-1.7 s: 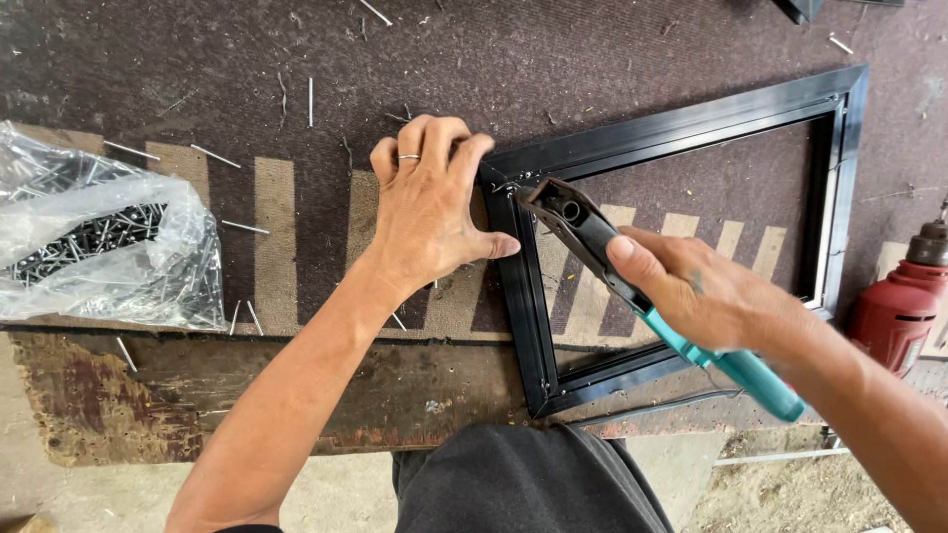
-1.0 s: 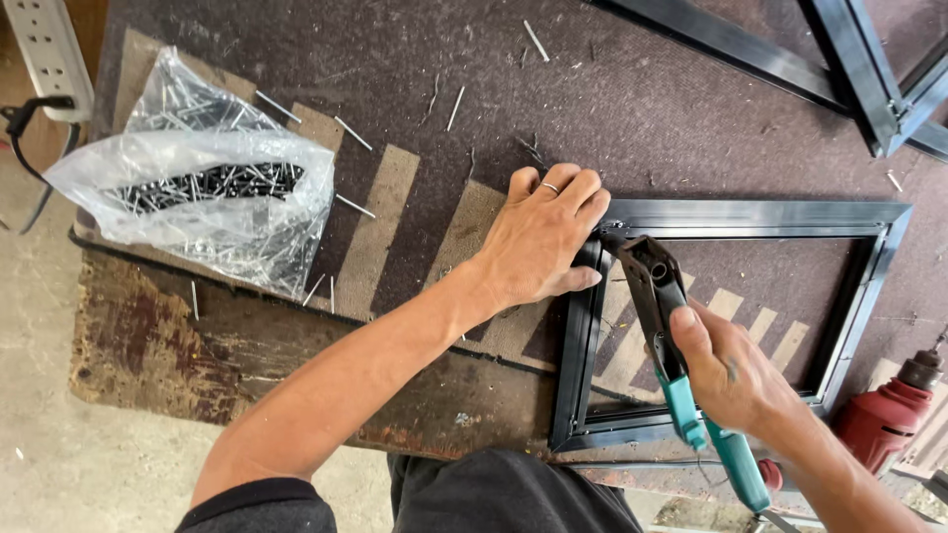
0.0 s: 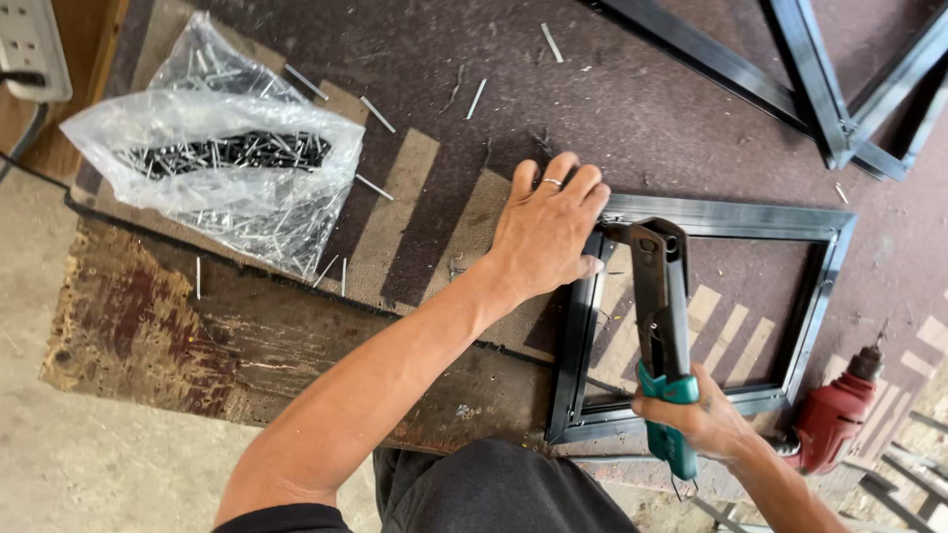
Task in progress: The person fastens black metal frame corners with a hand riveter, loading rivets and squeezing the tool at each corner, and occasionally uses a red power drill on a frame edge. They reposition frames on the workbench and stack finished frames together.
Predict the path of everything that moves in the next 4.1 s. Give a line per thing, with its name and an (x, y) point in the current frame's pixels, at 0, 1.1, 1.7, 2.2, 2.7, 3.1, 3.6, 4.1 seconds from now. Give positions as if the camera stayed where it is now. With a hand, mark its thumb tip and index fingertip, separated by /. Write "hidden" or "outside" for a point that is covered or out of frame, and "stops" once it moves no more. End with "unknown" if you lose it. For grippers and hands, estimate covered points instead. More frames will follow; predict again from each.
hand riveter with teal handles: (664, 348) (657, 343) (639, 335) (627, 336) (642, 336) (640, 340) (639, 339) (436, 291)
left hand: (591, 265)/(600, 185) (623, 271)/(669, 293) (620, 267)/(661, 291) (606, 265)/(643, 290) (613, 259)/(648, 281) (613, 256)/(649, 281) (623, 256)/(654, 281) (429, 210)/(430, 232)
right hand: (637, 408)/(642, 390) (624, 397)/(627, 397) (605, 411)/(615, 382) (594, 413)/(601, 390) (632, 418)/(624, 369) (627, 420)/(625, 364) (609, 407)/(608, 359) (590, 393)/(576, 357)

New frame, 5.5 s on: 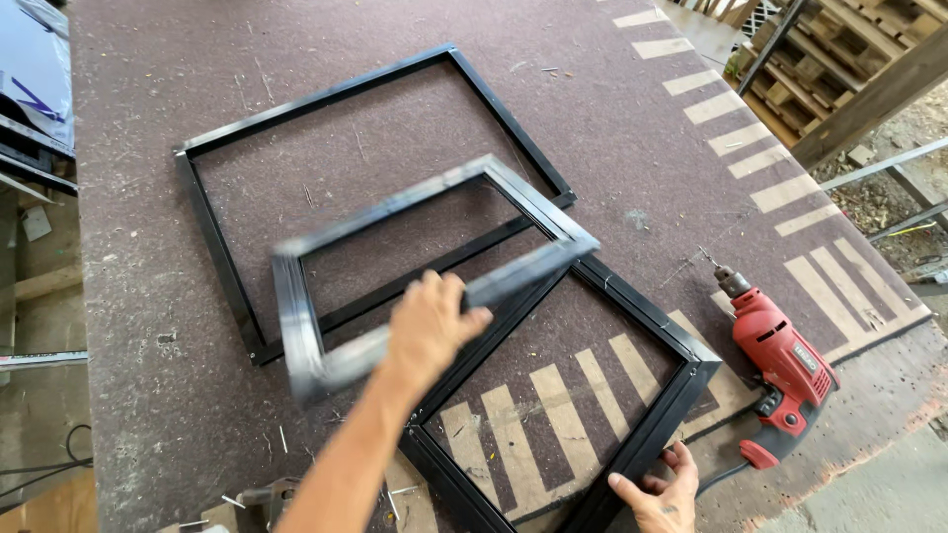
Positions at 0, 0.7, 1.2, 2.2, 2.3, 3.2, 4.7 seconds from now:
small black metal frame: (560, 407) (554, 399) (555, 402) (751, 287) (741, 300) (565, 312) (557, 310)
small black metal frame: (422, 269) (542, 384) (568, 405) (755, 276) (746, 290) (529, 309) (569, 305)
large thin black metal frame: (370, 192) (370, 192) (387, 220) (485, 307) (495, 315) (503, 316) (503, 316)
left hand: (488, 324)/(455, 302) (417, 309)/(393, 279) (414, 310)/(408, 305) (590, 430)/(578, 418) (581, 448)/(569, 435) (435, 415)/(404, 392) (394, 350)/(373, 326)
right hand: (616, 470)/(681, 442) (615, 456)/(667, 450) (612, 458)/(664, 452) (859, 371)/(825, 347) (846, 376)/(814, 353) (648, 414)/(630, 393) (651, 387)/(689, 352)

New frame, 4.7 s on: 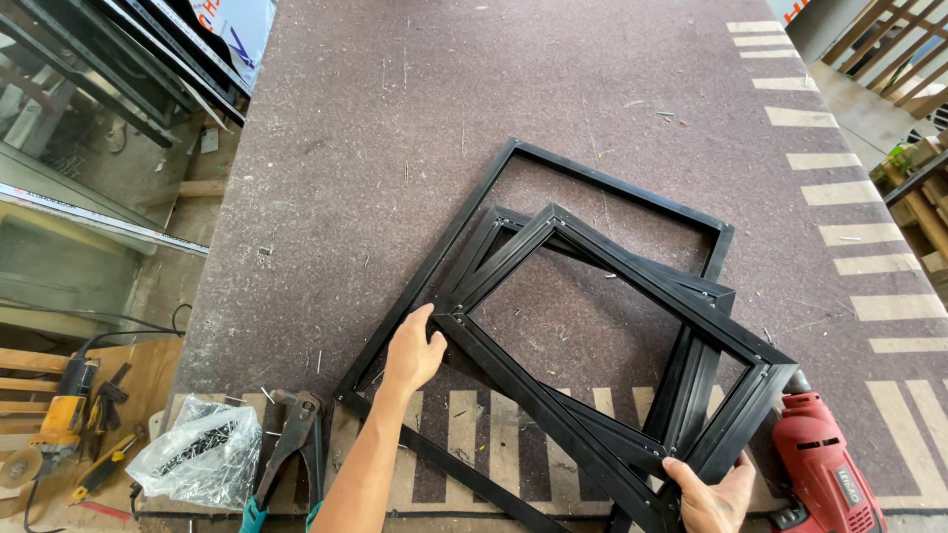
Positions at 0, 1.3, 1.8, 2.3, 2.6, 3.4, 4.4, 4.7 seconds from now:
small black metal frame: (578, 348) (578, 348) (578, 348) (563, 325) (560, 325) (603, 326) (637, 321) (628, 336)
small black metal frame: (610, 343) (635, 341) (511, 292) (306, 248) (318, 233) stops
left hand: (436, 327)/(426, 301) (408, 322)/(395, 300) (444, 364)/(467, 352) (255, 267)/(285, 280) (272, 258)/(244, 255) (672, 447)/(658, 385) (691, 422)/(670, 378) (713, 443)/(665, 375)
right hand: (671, 455)/(726, 438) (740, 456)/(769, 415) (615, 393)/(623, 369) (658, 412)/(699, 395) (630, 408)/(688, 388) (682, 379)/(661, 377) (668, 381)/(651, 370) (660, 384)/(656, 366)

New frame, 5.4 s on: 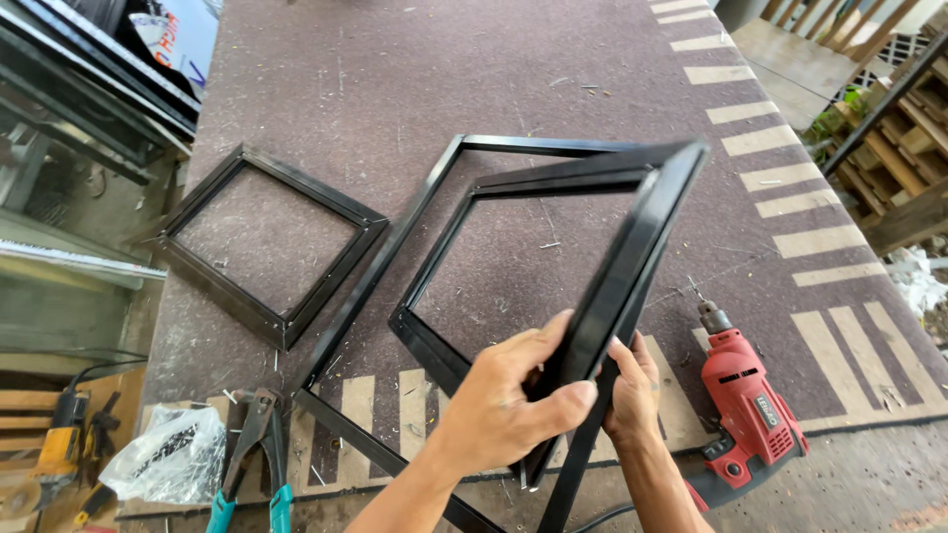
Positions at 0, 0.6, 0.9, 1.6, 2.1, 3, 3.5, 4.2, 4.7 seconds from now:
small black metal frame: (526, 289) (486, 278) (491, 292) (518, 294) (517, 295) (508, 296) (510, 300) (519, 307) (518, 309)
large thin black metal frame: (481, 318) (509, 303) (501, 328) (501, 341) (504, 339) (488, 323) (492, 319) (473, 330) (469, 329)
left hand: (585, 389)/(577, 314) (598, 349)/(558, 296) (603, 364)/(573, 321) (617, 382)/(611, 348) (615, 379)/(603, 338) (611, 349)/(602, 343) (655, 291)/(662, 305) (679, 303)/(680, 320) (688, 312)/(690, 328)
right hand: (615, 337)/(612, 324) (677, 359)/(667, 326) (649, 359)/(640, 331) (629, 352)/(621, 332) (630, 355)/(625, 333) (610, 373)/(638, 334) (619, 382)/(647, 346) (644, 389)/(670, 363) (649, 400)/(670, 372)

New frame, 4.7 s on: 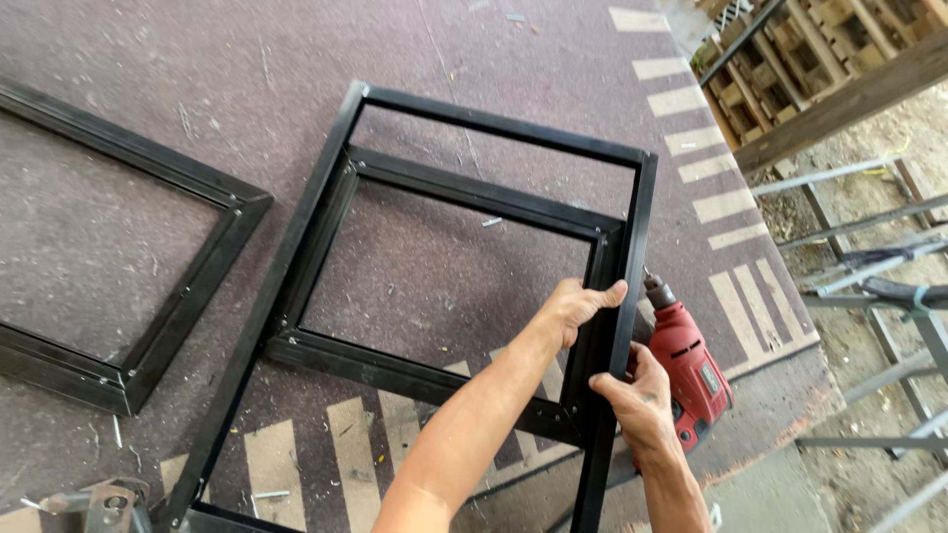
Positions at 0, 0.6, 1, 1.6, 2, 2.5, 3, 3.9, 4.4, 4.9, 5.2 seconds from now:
small black metal frame: (444, 289) (435, 285) (432, 280) (429, 286) (429, 287) (427, 285) (427, 289) (432, 285) (450, 296) (467, 310) (467, 310)
large thin black metal frame: (415, 341) (425, 346) (436, 347) (434, 356) (434, 359) (429, 366) (436, 373) (410, 341) (430, 316) (395, 321) (395, 325)
left hand: (626, 283)/(621, 296) (625, 287)/(623, 300) (632, 362)/(638, 340) (639, 371)/(635, 360) (635, 372)/(635, 354) (638, 375)/(635, 360) (645, 378)/(643, 362) (610, 354)/(613, 340) (558, 264)/(593, 288) (584, 304)/(579, 301) (573, 318)/(545, 284)
right hand: (596, 376)/(608, 343) (591, 420)/(584, 389) (603, 429)/(602, 409) (611, 441)/(610, 421) (587, 481)/(594, 444) (596, 508)/(596, 463) (599, 520)/(600, 473) (578, 474)/(596, 438) (561, 415)/(586, 374) (539, 401)/(552, 373) (544, 401)/(556, 367)

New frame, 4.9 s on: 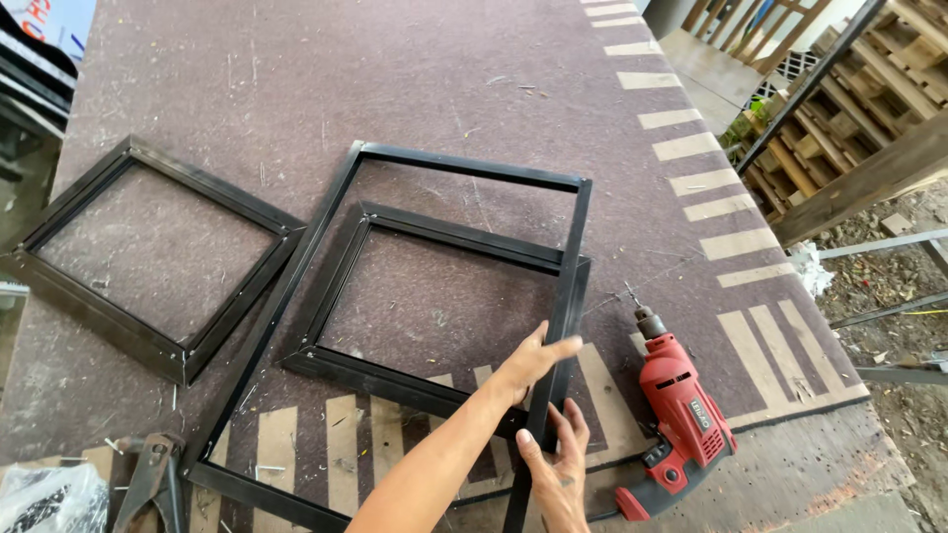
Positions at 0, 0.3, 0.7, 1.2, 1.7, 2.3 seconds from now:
large thin black metal frame: (400, 341) (399, 344) (393, 343) (411, 347) (437, 345) (464, 323)
left hand: (574, 335)/(576, 335) (568, 350)/(545, 318) (534, 330)/(543, 325) (404, 395)/(387, 372) (298, 474)/(259, 468) (296, 404)/(259, 392)
right hand: (527, 429)/(548, 406) (533, 430)/(555, 401) (509, 451)/(547, 396) (526, 434)/(553, 378) (544, 403)/(552, 372) (552, 395)/(556, 375)

